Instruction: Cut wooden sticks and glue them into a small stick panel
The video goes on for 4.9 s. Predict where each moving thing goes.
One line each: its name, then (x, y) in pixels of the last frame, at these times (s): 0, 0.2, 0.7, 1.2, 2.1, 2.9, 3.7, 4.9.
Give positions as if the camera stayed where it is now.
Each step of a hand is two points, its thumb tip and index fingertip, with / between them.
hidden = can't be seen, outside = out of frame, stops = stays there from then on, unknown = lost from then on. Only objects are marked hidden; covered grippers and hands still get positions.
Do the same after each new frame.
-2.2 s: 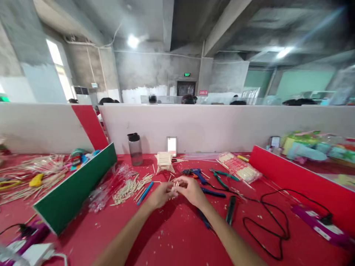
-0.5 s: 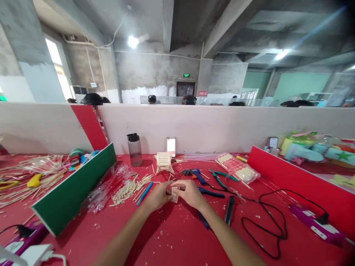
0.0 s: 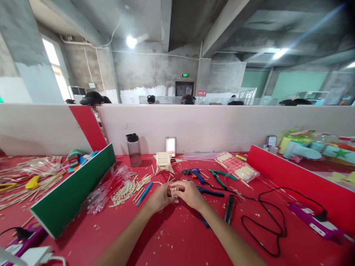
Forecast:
left hand: (180, 202)/(181, 188) (176, 200)/(179, 188) (176, 201)/(178, 188) (176, 201)/(180, 184) (174, 201)/(177, 181) (176, 202)/(177, 184) (179, 205)/(181, 187) (179, 203)/(178, 188)
right hand: (173, 193)/(169, 187) (172, 193)/(171, 188) (171, 193)/(169, 191) (172, 191)/(171, 193) (173, 194)/(172, 195) (172, 194)/(175, 199) (169, 197)/(170, 201) (171, 193)/(171, 194)

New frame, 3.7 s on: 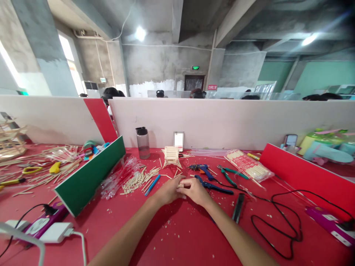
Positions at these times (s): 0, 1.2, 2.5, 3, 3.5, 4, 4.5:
bunch of short wooden sticks: (181, 186) (182, 186) (184, 187) (186, 184) (187, 182) (192, 179) (191, 181)
long wooden stick: hidden hidden (173, 178) (179, 182) (178, 181) (179, 184) (174, 181)
left hand: (186, 198)/(188, 181) (186, 196)/(185, 182) (169, 180)/(171, 182) (182, 182)/(181, 180) (175, 179)/(175, 178) (179, 186)/(182, 184) (169, 186)/(171, 182)
right hand: (177, 189)/(178, 193) (179, 186)/(179, 187) (179, 186)/(180, 190) (182, 180)/(182, 180) (184, 177)/(183, 176) (190, 173)/(187, 167) (188, 175)/(185, 169)

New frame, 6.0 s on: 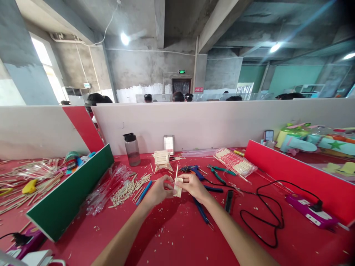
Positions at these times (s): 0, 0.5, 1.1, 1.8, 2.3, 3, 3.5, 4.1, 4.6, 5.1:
bunch of short wooden sticks: (178, 188) (179, 190) (175, 200) (173, 205) stops
long wooden stick: (176, 179) (171, 175) (169, 175) (170, 177) (173, 179) (176, 179) (176, 178) (176, 179) (175, 179) (172, 177)
left hand: (180, 194)/(173, 184) (174, 188)/(170, 185) (174, 185)/(168, 182) (174, 188)/(168, 187) (176, 193)/(171, 191) (179, 192)/(175, 192) (180, 190)/(176, 191) (180, 188)/(176, 191) (179, 189)/(174, 190) (177, 186)/(171, 189)
right hand: (174, 184)/(174, 181) (173, 186)/(174, 182) (168, 196)/(169, 193) (170, 199)/(170, 195) (171, 184)/(172, 183) (173, 182)/(174, 182) (174, 182)/(174, 182) (174, 182)/(175, 180) (175, 181)/(175, 178) (194, 196)/(211, 206)

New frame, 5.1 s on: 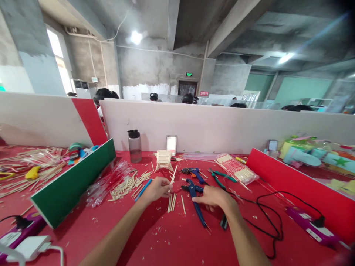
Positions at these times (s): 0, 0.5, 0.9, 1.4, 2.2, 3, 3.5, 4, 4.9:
large blue-handled cutters: (197, 196) (199, 197) (198, 195) (198, 194) (198, 193) (198, 193) (198, 196) (192, 176) (190, 184)
left hand: (177, 186)/(171, 189) (176, 185)/(170, 188) (177, 185)/(171, 188) (177, 185)/(171, 189) (176, 184)/(170, 188) (176, 184)/(170, 187) (175, 183)/(170, 186) (173, 180)/(169, 184) (175, 189)/(170, 192)
right hand: (194, 199)/(210, 210) (197, 202)/(204, 206) (194, 199)/(204, 204) (195, 183)/(202, 192) (199, 174)/(202, 182) (198, 178)/(201, 177) (195, 203)/(201, 185) (193, 178)/(189, 174) (192, 187)/(189, 182)

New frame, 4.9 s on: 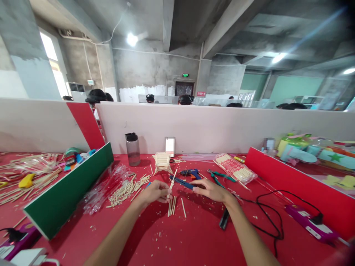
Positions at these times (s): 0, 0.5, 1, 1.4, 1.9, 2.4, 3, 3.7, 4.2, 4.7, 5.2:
long wooden stick: (173, 181) (174, 180) (174, 180) (172, 180) (172, 181) (172, 182) (170, 186) (168, 187) (169, 185) (166, 201) (163, 199)
large blue-handled cutters: (190, 186) (189, 187) (190, 188) (189, 188) (189, 186) (188, 187) (184, 189) (183, 189) (182, 186) (195, 190) (199, 194)
left hand: (175, 192)/(170, 196) (175, 192)/(170, 196) (174, 191)/(170, 196) (174, 192)/(169, 196) (174, 192)/(170, 195) (173, 191)/(168, 195) (169, 187)/(172, 171) (164, 188)/(168, 179) (166, 186)/(167, 178) (162, 198)/(167, 193) (165, 190)/(165, 193)
right hand: (192, 189)/(189, 184) (191, 190)/(187, 187) (190, 191)/(185, 189) (190, 189)/(185, 188) (186, 186)/(189, 192) (186, 186)/(188, 190) (182, 189)/(186, 193) (177, 189)/(183, 193) (177, 187)/(182, 190) (188, 191)/(195, 190) (189, 198)/(197, 186)

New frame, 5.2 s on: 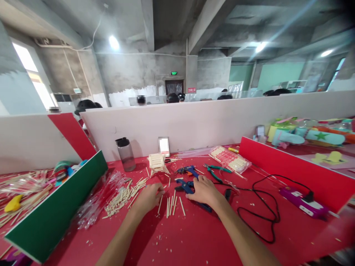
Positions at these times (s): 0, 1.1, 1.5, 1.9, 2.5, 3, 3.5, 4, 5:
left hand: (162, 192)/(162, 195) (153, 179)/(150, 184) (156, 179)/(154, 178) (168, 192)/(171, 187) (152, 172)/(152, 177) (181, 197)/(182, 196) (169, 184)/(173, 185) (168, 188)/(171, 190) (163, 214)/(168, 191)
right hand: (187, 196)/(194, 183) (171, 199)/(167, 197) (165, 193)/(163, 194) (170, 180)/(168, 182) (187, 163)/(187, 165) (177, 189)/(176, 191) (170, 185)/(168, 180) (168, 189)/(165, 179) (181, 220)/(174, 201)

